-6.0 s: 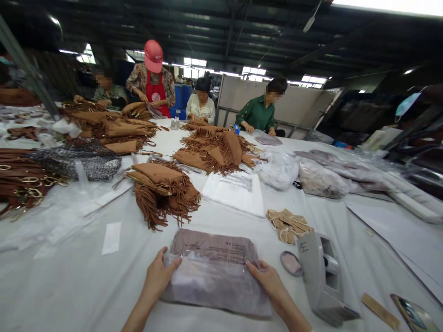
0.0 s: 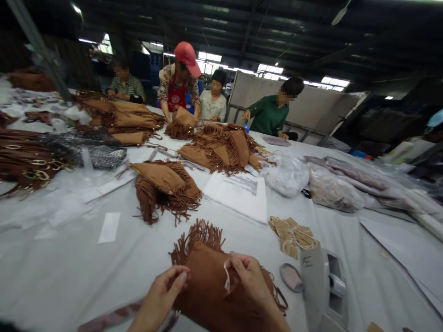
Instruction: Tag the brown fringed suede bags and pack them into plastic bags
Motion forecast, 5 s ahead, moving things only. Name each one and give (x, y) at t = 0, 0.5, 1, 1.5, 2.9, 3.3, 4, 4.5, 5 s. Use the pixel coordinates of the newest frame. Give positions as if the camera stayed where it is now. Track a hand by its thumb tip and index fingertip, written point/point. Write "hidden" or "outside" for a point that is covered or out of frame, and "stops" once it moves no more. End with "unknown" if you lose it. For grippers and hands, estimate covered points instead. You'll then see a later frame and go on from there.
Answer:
brown fringed suede bag: (220, 286) (221, 278) (221, 278) (222, 277) (222, 278) (223, 278) (221, 275) (223, 269) (215, 264)
kraft paper hang tag with string: (229, 279) (219, 298) (208, 319) (199, 289) (186, 294) (184, 294) (178, 283) (179, 297) (179, 294)
left hand: (184, 272)/(189, 271) (204, 293)/(201, 312) (158, 285)/(162, 267) (182, 247)/(179, 254) (171, 278)/(170, 289) (170, 283)/(170, 283) (160, 256)/(161, 262) (162, 250)/(162, 254) (171, 273)/(174, 278)
right hand: (231, 251)/(228, 270) (202, 295)/(198, 307) (208, 313)/(210, 331) (198, 282)/(198, 293) (180, 288)/(181, 301) (178, 288)/(177, 298) (179, 275)/(173, 281) (172, 266)/(172, 280) (171, 265)/(171, 278)

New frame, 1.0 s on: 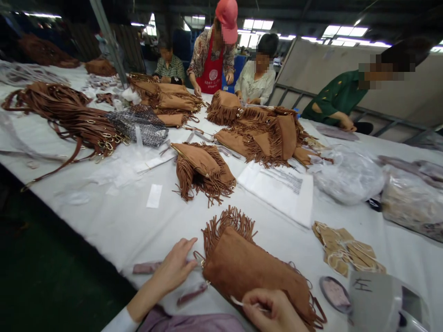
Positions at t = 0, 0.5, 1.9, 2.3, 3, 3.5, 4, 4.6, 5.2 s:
brown fringed suede bag: (255, 272) (258, 272) (257, 273) (258, 272) (257, 269) (260, 265) (251, 257) (254, 264) (258, 266)
kraft paper hang tag with string: (244, 306) (231, 274) (219, 274) (217, 273) (213, 262) (214, 275) (213, 272) (210, 262) (211, 264)
left hand: (194, 257)/(197, 243) (217, 231)/(213, 236) (206, 256)/(203, 264) (205, 260)/(204, 259) (198, 234)/(198, 239) (200, 229)/(198, 231) (206, 251)/(208, 256) (207, 249)/(205, 255) (207, 250)/(204, 256)
right hand: (244, 302)/(245, 317) (231, 268)/(230, 277) (214, 267)/(214, 278) (212, 266)/(210, 275) (214, 256)/(208, 259) (208, 245)/(207, 258) (208, 245)/(206, 255) (209, 247)/(208, 257) (212, 247)/(212, 258)

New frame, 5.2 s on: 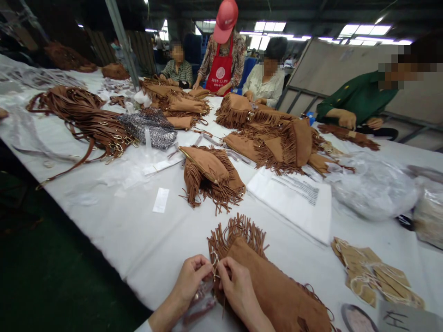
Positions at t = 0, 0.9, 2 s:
kraft paper hang tag with string: (218, 281) (207, 274) (217, 274)
left hand: (214, 264)/(210, 271) (207, 245)/(212, 249) (218, 262)/(221, 255)
right hand: (219, 262)/(219, 274) (208, 285)/(204, 258) (221, 268)/(212, 263)

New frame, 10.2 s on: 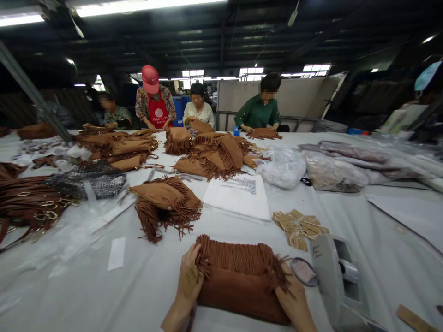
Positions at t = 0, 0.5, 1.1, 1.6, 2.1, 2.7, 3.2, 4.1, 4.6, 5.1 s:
brown fringed suede bag: (239, 281) (237, 277) (238, 273) (235, 276) (235, 278) (232, 276) (234, 274) (234, 261) stops
kraft paper hang tag with string: (189, 281) (225, 291) (220, 282) (224, 277) (220, 284) stops
plastic-wrapped bag strap: hidden hidden hidden (173, 330) (173, 330) (173, 330) (193, 330) (224, 311) (218, 294) (220, 295)
left hand: (204, 266)/(200, 244) (214, 289)/(216, 245) (214, 283)/(217, 244) (203, 258)/(208, 241) (222, 278)/(214, 251) (179, 291)/(179, 289) (202, 306)/(193, 317) (223, 294)/(226, 312) (207, 298)/(204, 289) (197, 291)/(206, 280)
right hand: (269, 272)/(268, 257) (247, 270)/(242, 261) (229, 281)/(228, 265) (228, 276)/(226, 266) (267, 271)/(274, 257) (234, 305)/(232, 301) (241, 301)/(236, 292) (238, 286)/(235, 282) (243, 300)/(234, 294) (250, 299)/(236, 292)

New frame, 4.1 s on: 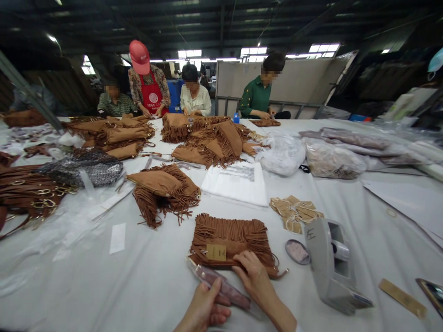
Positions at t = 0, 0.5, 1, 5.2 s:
brown fringed suede bag: (232, 244) (231, 245) (232, 246) (232, 254)
plastic-wrapped bag strap: (223, 288) (217, 273) (219, 274) (212, 256)
left hand: (222, 273)/(224, 288) (206, 277)/(204, 269) (197, 271)/(206, 261) (201, 254)/(200, 244)
right hand: (236, 266)/(233, 263) (240, 278)/(232, 273) (247, 277)/(234, 271) (269, 223)/(272, 225)

